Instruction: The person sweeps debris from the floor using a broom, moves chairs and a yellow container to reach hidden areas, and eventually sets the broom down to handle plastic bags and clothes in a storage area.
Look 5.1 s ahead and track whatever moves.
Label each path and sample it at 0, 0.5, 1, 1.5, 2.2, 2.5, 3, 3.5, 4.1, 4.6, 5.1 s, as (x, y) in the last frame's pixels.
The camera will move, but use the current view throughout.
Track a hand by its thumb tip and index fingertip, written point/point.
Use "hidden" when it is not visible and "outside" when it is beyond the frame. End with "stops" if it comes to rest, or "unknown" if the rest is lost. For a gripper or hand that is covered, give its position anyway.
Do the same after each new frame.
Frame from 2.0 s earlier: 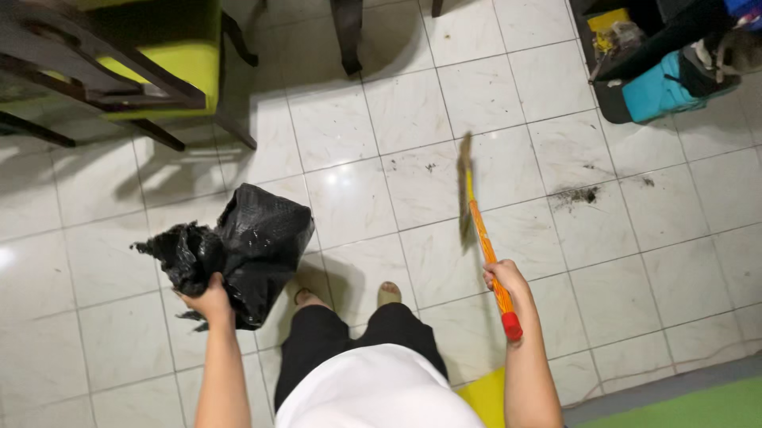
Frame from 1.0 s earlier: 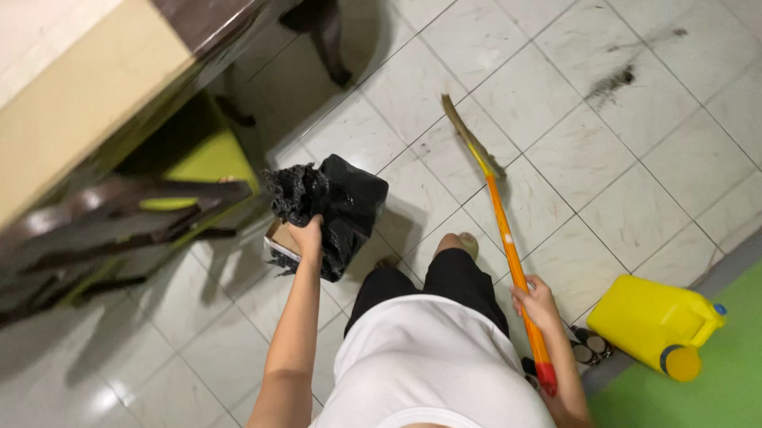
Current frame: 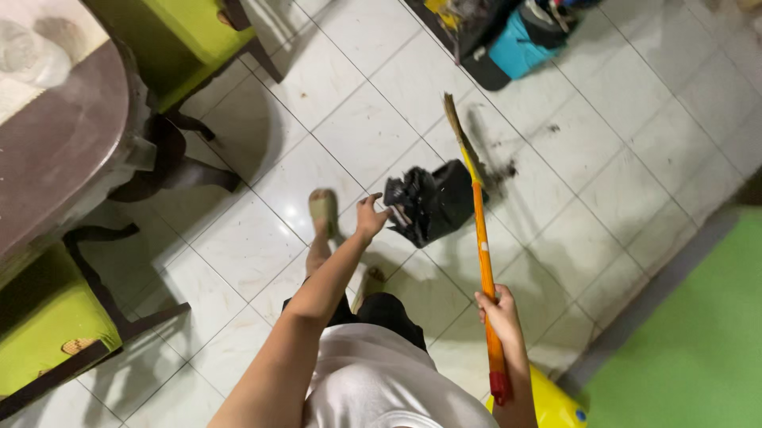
broom with orange handle: (481, 226) (389, 40) outside outside outside outside outside outside outside outside outside
dustpan wrapped in black plastic bag: (431, 202) (435, 96) hidden hidden hidden hidden hidden hidden hidden hidden hidden
left hand: (390, 211)/(375, 195) (278, 55)/(274, 42) outside outside outside outside outside outside outside outside outside
right hand: (478, 293)/(486, 287) (406, 84)/(411, 91) outside outside outside outside outside outside outside outside outside

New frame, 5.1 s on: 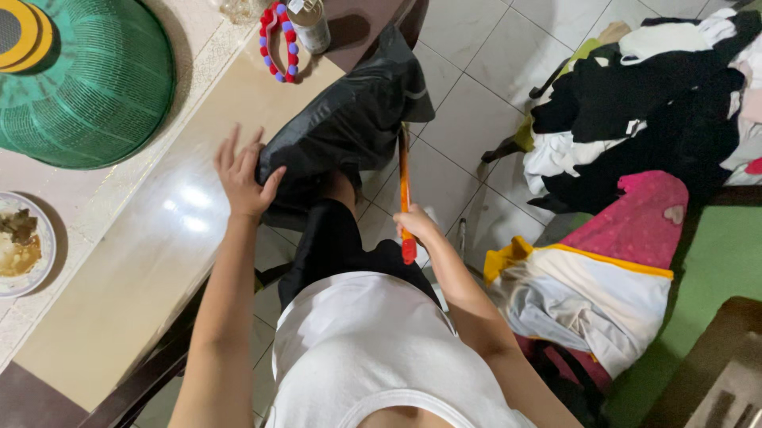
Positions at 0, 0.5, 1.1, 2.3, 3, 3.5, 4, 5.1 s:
broom with orange handle: (405, 176) (441, 128) outside outside outside outside (502, 41) outside
chair draped with black jacket: (339, 133) (353, 96) (385, 92) (431, 52) stops
left hand: (285, 165)/(264, 147) (336, 69)/(336, 33) (421, 61)/(421, 54) outside outside outside outside outside
right hand: (396, 218)/(400, 220) (463, 166)/(472, 168) (568, 36)/(570, 39) outside (574, 56)/(575, 44) (582, 3)/outside (517, 90)/(518, 81) outside

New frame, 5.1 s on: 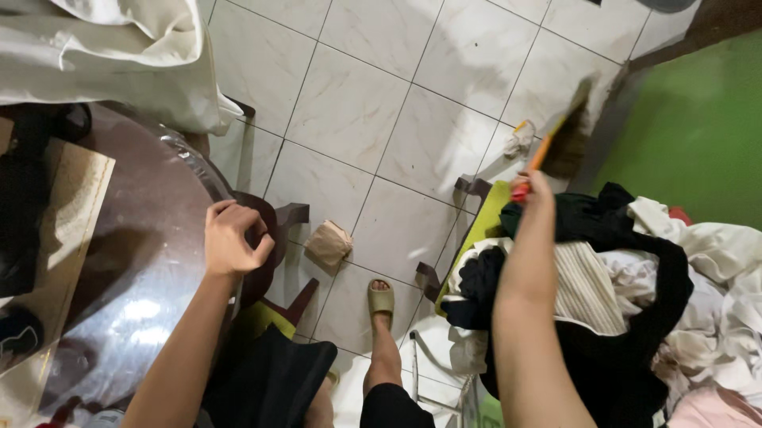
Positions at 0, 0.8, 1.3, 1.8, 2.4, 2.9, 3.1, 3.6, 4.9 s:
broom with orange handle: (548, 143) (402, 273) (535, 134) (399, 210) (395, 256) (421, 254) (419, 246) (430, 265) (451, 127)
small crumpled white cloth: (519, 139) (519, 139) (519, 139) (519, 139) (519, 139) (519, 139) (370, 262) (474, 314) hidden
left hand: (264, 230)/(256, 231) (267, 240)/(251, 242) (266, 237)/(249, 238) (269, 243)/(254, 243) (362, 263)/(355, 243) (373, 277)/(374, 269) (375, 275)/(371, 266) (476, 328)/(462, 310) (262, 251)/(231, 202)
right hand: (513, 158)/(515, 163) (470, 379)/(465, 362) (502, 198)/(503, 208) (381, 298)/(386, 286) (412, 382)/(415, 365) (411, 342)/(419, 332) (411, 343)/(414, 336) (410, 374)/(412, 375) (415, 176)/(413, 178)

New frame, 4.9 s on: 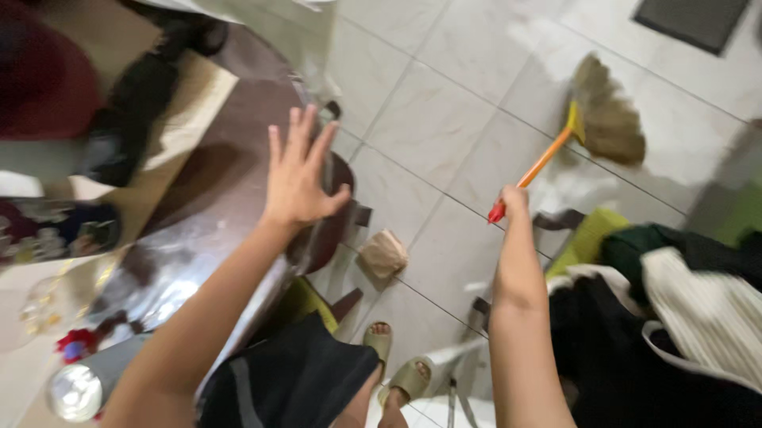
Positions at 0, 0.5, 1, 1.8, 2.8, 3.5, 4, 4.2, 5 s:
broom with orange handle: (557, 143) (395, 179) (421, 303) outside outside outside outside outside outside
left hand: (347, 193)/(335, 124) (346, 193)/(335, 130) (381, 255)/(383, 211) outside outside outside outside outside outside
right hand: (504, 191)/(500, 194) (426, 253)/(430, 250) (460, 410)/(467, 398) outside outside outside outside outside outside

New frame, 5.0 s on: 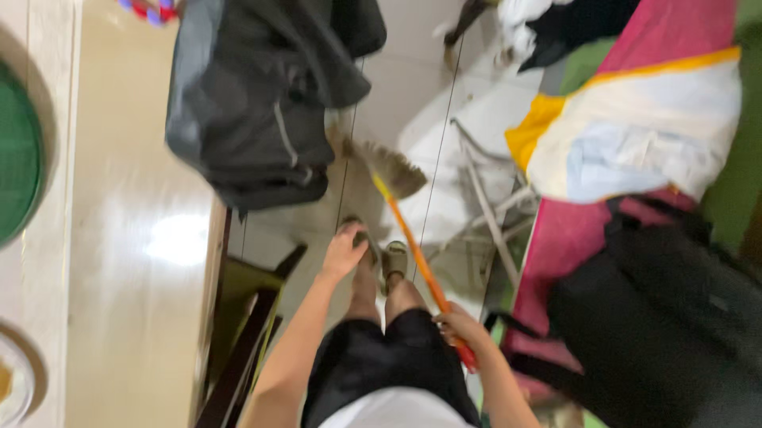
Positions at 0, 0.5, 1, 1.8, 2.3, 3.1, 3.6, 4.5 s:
broom with orange handle: (402, 226) (431, 197) (414, 272) (447, 230) (377, 332) (361, 241) (397, 375) (383, 330)
brown paper bag: (337, 140) (337, 140) (337, 140) (337, 140) (337, 140) (334, 188) (345, 337) (348, 327)
left hand: (365, 242)/(363, 228) (389, 316)/(386, 299) (362, 330)/(358, 315) (348, 322)/(351, 309) (328, 381)/(325, 366) (341, 392)/(334, 377) (375, 390)/(372, 374) (364, 407)/(359, 395)
right hand: (432, 316)/(436, 310) (413, 250)/(415, 261) (411, 377)/(417, 375) (409, 282)/(417, 283) (373, 426)/outside (383, 297)/(388, 284) outside (420, 411)/(423, 383)

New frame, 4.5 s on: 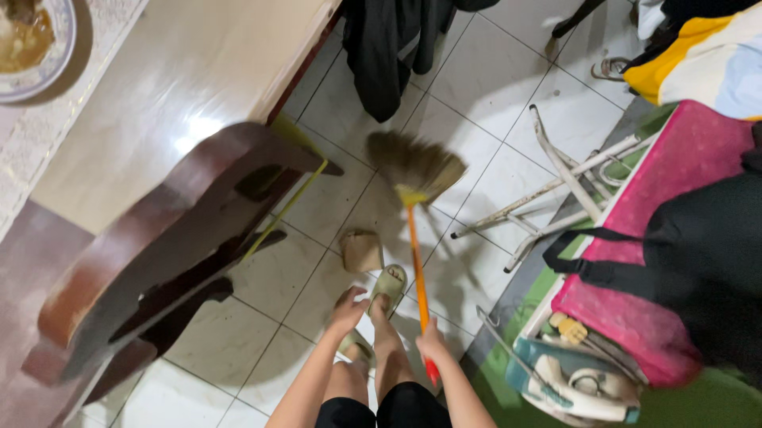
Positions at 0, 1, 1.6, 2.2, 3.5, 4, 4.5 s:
broom with orange handle: (414, 238) (337, 91) (367, 161) (410, 222) (426, 227) (381, 309) outside
brown paper bag: (362, 251) (362, 251) (362, 251) (362, 251) (362, 251) (362, 251) (279, 386)
left hand: (368, 299)/(365, 289) (259, 136)/(204, 116) (246, 140)/(189, 124) (246, 164)/(191, 125) (238, 86)/(200, 54) (283, 373)/(276, 350) outside
right hand: (422, 337)/(434, 312) (373, 143)/(377, 135) (407, 220)/(408, 201) (469, 309)/(467, 288) (463, 296)/(462, 264) (396, 388)/(415, 362) outside

